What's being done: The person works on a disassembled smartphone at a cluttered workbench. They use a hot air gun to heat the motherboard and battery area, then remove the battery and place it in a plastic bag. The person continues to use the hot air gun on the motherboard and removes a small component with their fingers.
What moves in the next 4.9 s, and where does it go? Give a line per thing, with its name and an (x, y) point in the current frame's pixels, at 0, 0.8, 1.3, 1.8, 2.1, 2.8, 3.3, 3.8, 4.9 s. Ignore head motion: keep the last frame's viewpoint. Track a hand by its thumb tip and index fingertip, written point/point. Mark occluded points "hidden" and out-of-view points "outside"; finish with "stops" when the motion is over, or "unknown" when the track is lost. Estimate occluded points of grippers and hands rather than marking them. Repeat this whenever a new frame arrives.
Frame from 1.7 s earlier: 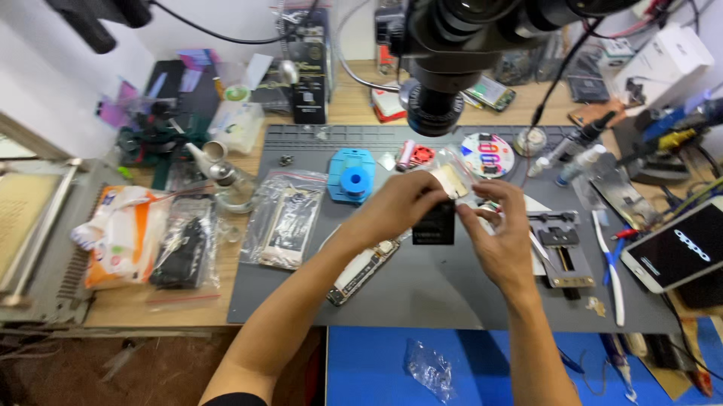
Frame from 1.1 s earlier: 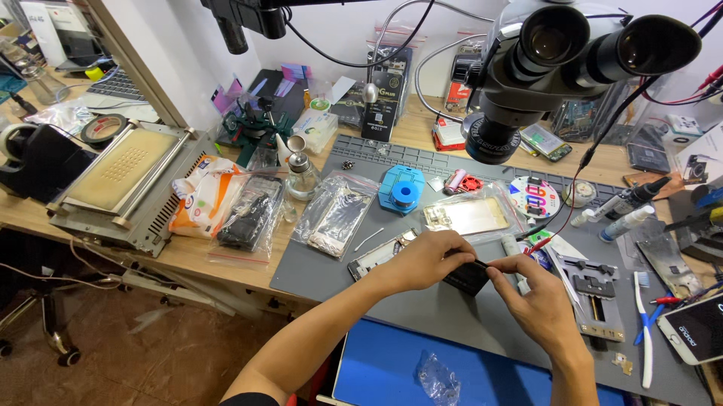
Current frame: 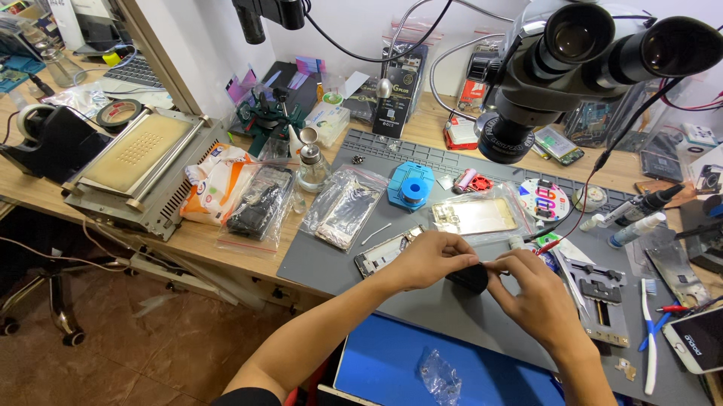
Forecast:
black phone battery: (469, 277) (469, 280) (471, 282) (513, 284) (502, 282) (488, 278) (468, 251) hidden hidden
disassembled phone with empty battery bay: (386, 253) (386, 253) (386, 253) (386, 253) (401, 254) (390, 262) (373, 252) (408, 259) (430, 278)
left hand: (476, 260)/(476, 264) (468, 262)/(469, 264) (475, 267)/(479, 266) (421, 227)/(423, 217) (423, 265)/(401, 225) (407, 266)/(395, 241) (384, 242)/(380, 227) (419, 256)/(410, 224) (433, 251)/(435, 234)
right hand: (489, 275)/(490, 269) (489, 274)/(492, 275) (486, 273)/(487, 270) (525, 295)/(526, 289) (515, 290)/(514, 278) (499, 290)/(503, 271) (471, 272)/(468, 256) (452, 266)/(454, 255) (453, 258)/(456, 245)

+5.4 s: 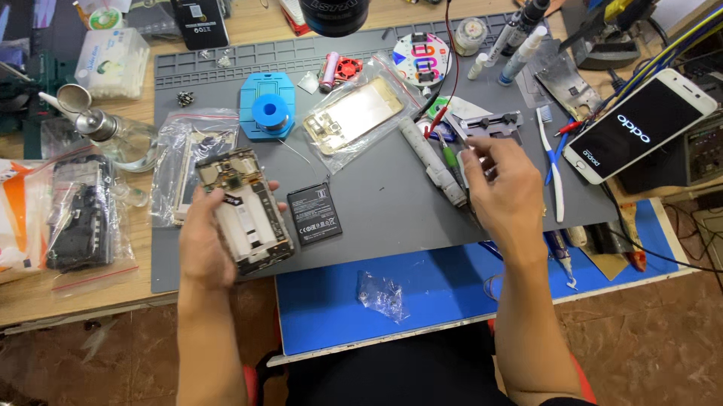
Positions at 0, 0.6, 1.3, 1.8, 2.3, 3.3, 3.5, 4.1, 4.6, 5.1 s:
black phone battery: (314, 213) (314, 213) (314, 213) (314, 213) (327, 203) (261, 219) stops
disassembled phone with empty battery bay: (244, 212) (269, 222) (301, 228) (384, 209) (381, 212) (381, 212) (377, 207) (355, 212) stops
gray electric screwdriver: (434, 165) (409, 187) (423, 158) (448, 182) (462, 158) (485, 128) (475, 124) (413, 129) (406, 139) (413, 135)
left hand: (220, 192)/(234, 165) (265, 215)/(256, 185) (311, 217)/(292, 177) (394, 190)/(368, 159) (333, 206)/(312, 180) (363, 224)/(331, 187) (390, 235)/(358, 187) (355, 241)/(345, 184) (354, 240)/(345, 185) (371, 220)/(361, 178)
right hand: (469, 150)/(470, 141) (413, 207)/(424, 182) (425, 169)/(444, 169) (430, 201)/(445, 208) (431, 185)/(441, 182) (445, 150)/(446, 134) (434, 147)/(438, 125) (386, 154)/(386, 132) (382, 168)/(382, 151) (386, 167)/(386, 151)

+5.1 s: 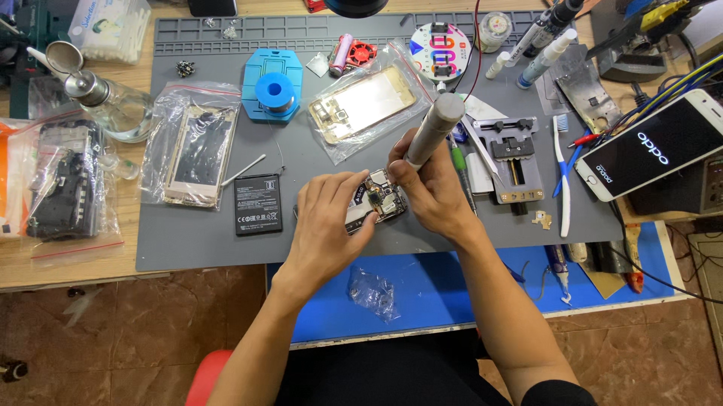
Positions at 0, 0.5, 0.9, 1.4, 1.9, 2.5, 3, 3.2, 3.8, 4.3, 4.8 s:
disassembled phone with empty battery bay: (360, 204) (360, 205) (360, 205) (350, 208) (350, 208) (353, 215) (351, 214) (354, 218) (352, 211) stops
gray electric screwdriver: (430, 135) (432, 134) (436, 132) (501, 119) (440, 165) (435, 170) (447, 181) (447, 181) (447, 181) (447, 181) (439, 171)
left hand: (373, 217)/(367, 172) (376, 213)/(367, 173) (379, 205)/(374, 178) (392, 189)/(389, 184) (390, 191)/(388, 182) (396, 191)/(389, 179) (397, 188)/(389, 177) (402, 184)/(392, 178) (367, 112)/(363, 111) (375, 200)/(373, 161) (367, 230)/(367, 172)
right hand: (395, 164)/(397, 148) (396, 162)/(400, 147) (396, 160)/(400, 145) (455, 140)/(459, 121) (430, 183)/(448, 153) (426, 184)/(440, 164) (403, 201)/(407, 197) (405, 201)/(408, 200) (400, 196)/(406, 196) (398, 192)/(402, 190) (435, 178)/(446, 161)

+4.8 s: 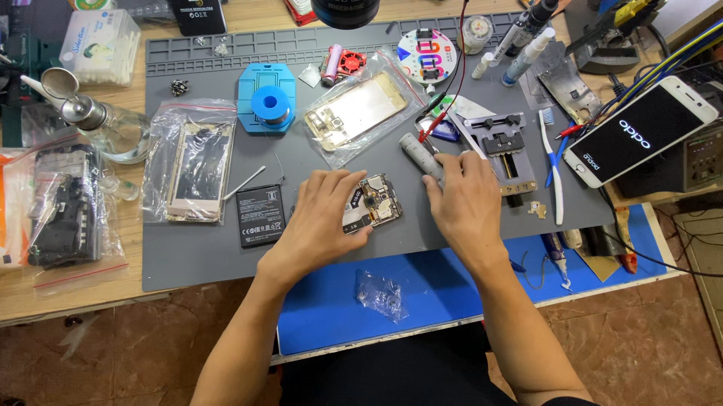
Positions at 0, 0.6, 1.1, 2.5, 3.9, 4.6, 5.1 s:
disassembled phone with empty battery bay: (356, 210) (354, 210) (353, 210) (352, 216) (339, 213) stops
gray electric screwdriver: (434, 169) (431, 112) (422, 115) (422, 117) (477, 165) stops
white OPPO phone with exposed back: (638, 131) (638, 131) (638, 131) (638, 131) (642, 135) (623, 130) (585, 137)
left hand: (368, 232)/(365, 176) (364, 231)/(361, 179) (361, 233)/(363, 184) (388, 182)/(377, 174) (389, 181)/(377, 181) (391, 176)/(380, 176) (365, 101)/(370, 96)
right hand: (431, 177)/(440, 159) (402, 132)/(414, 93) (393, 134)/(402, 97) (392, 143)/(399, 111) (624, 173)/(685, 166) (618, 163)/(625, 165) (605, 178)/(613, 173)

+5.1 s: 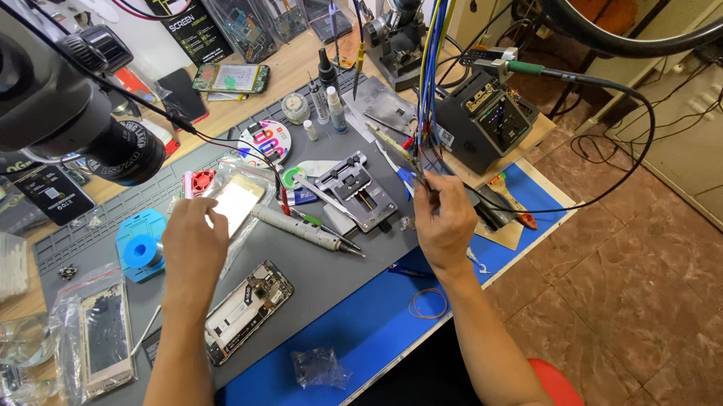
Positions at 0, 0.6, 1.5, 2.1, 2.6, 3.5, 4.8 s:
white OPPO phone with exposed back: (398, 155) (375, 157) (385, 167) (337, 211) (300, 243) (248, 258) (259, 248)
left hand: (210, 213)/(214, 206) (392, 184)/(359, 126) (384, 196)/(362, 129) (323, 201)/(328, 181) (275, 211)/(285, 210) (200, 265)/(219, 236) (222, 240)/(229, 220)
right hand: (424, 181)/(426, 175) (401, 188)/(408, 180) (441, 141)/(430, 135) (352, 225)/(358, 227) (315, 250)/(320, 249) (271, 254)/(268, 258) (282, 250)/(274, 249)

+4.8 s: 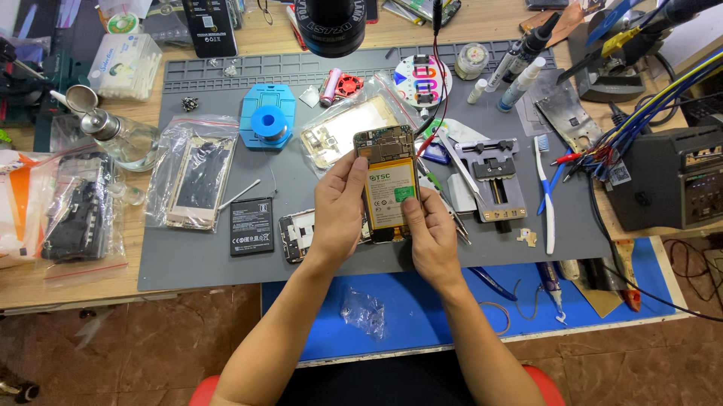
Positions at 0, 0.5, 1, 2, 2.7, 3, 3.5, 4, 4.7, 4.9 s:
white OPPO phone with exposed back: (389, 184) (392, 186) (392, 186) (309, 187) (278, 153) (297, 148) (284, 163) (267, 176) (241, 180) (238, 179)
plastic bag with rose-gold phone cover: (194, 175) (194, 175) (194, 175) (194, 175) (193, 158) (158, 148) (132, 169) (168, 181) (148, 195) (148, 195)
left hand: (364, 158)/(374, 142) (369, 166)/(374, 142) (369, 166)/(376, 142) (285, 161)/(291, 145) (226, 171)/(218, 174) (156, 155)/(154, 157) (93, 164)/(104, 169) (212, 181)/(210, 183) (218, 163)/(217, 162) (212, 163)/(213, 164)
right hand: (411, 199)/(398, 192) (411, 202)/(399, 192) (413, 202)/(400, 192) (310, 199)/(313, 189) (281, 163)/(287, 151) (299, 154)/(306, 143) (283, 169)/(290, 160) (268, 187)/(276, 177) (235, 203)/(255, 191) (233, 203)/(254, 193)

